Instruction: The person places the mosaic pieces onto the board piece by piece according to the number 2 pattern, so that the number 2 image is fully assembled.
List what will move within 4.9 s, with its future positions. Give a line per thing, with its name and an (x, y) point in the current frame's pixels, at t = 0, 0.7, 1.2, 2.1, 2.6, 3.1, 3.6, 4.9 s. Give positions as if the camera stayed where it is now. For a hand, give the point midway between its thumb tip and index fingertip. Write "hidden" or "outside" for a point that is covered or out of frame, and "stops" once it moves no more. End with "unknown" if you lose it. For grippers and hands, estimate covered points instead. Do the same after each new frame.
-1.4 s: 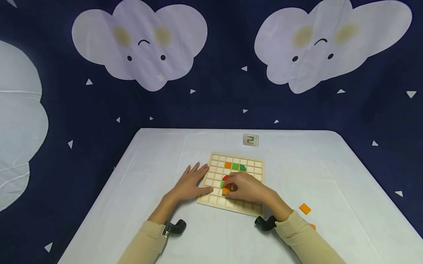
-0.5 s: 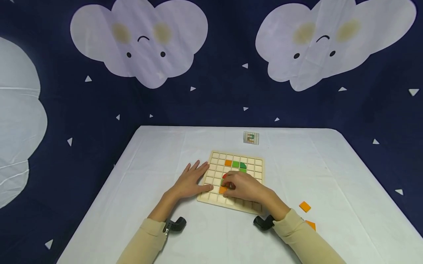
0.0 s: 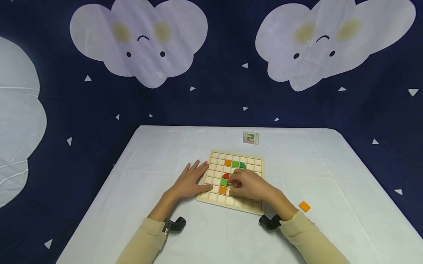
orange square mosaic tile: (305, 207) (305, 207) (305, 207) (305, 207) (305, 207) (305, 207) (306, 206) (277, 193)
right hand: (229, 189) (244, 188) (256, 189) (279, 192) (289, 198) (298, 202) (303, 206) (277, 194)

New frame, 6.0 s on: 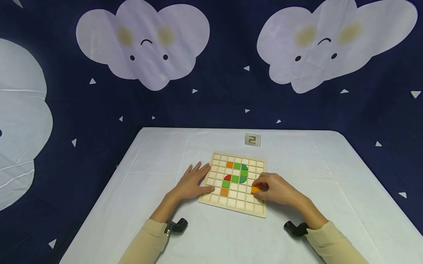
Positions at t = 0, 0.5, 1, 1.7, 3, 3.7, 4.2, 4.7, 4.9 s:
orange square mosaic tile: (255, 190) (247, 189) (241, 189) (234, 192) stops
right hand: (254, 192) (245, 191) (239, 192) (233, 195) (237, 197) (256, 198) (268, 200) (281, 204) (286, 206)

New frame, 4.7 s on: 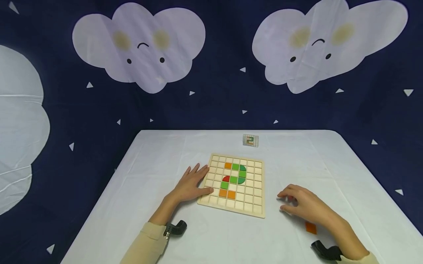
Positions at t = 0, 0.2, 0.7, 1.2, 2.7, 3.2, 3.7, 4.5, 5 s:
orange square mosaic tile: (311, 228) (311, 228) (311, 228) (311, 228) (309, 222) (301, 214) (293, 206) (278, 195) (268, 192)
right hand: (279, 204) (284, 206) (293, 211) (302, 216) (309, 225) (300, 217) (292, 207) (278, 196) (268, 193)

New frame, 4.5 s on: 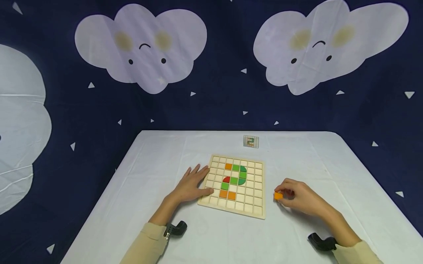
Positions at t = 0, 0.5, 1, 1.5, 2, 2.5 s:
orange square mosaic tile: (278, 196) (268, 193) (261, 189) (254, 190) (247, 192) (240, 196)
right hand: (278, 197) (268, 194) (260, 190) (254, 192) (246, 195) (240, 199)

